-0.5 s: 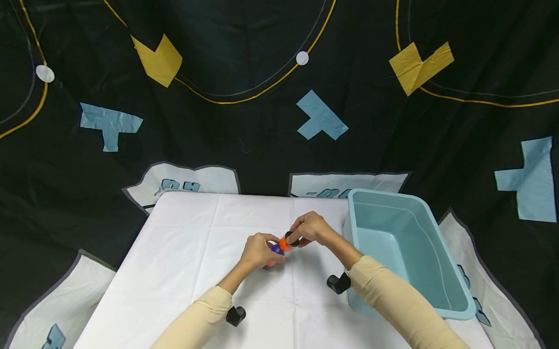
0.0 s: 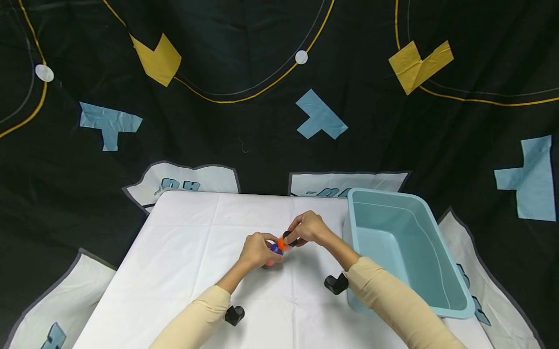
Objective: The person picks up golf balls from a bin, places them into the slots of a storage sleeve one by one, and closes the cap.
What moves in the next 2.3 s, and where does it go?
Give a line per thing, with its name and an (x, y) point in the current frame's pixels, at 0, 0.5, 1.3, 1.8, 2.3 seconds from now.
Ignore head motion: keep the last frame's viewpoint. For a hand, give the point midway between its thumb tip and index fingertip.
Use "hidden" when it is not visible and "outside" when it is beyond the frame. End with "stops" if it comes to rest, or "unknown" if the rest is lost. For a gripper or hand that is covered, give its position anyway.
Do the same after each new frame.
blue and orange golf ball sleeve: (276, 248) (277, 248) (277, 248) (276, 247) (283, 234)
left hand: (283, 251) (282, 251) (284, 250) (282, 249) (285, 233)
right hand: (288, 238) (288, 237) (290, 238) (289, 236) (310, 223)

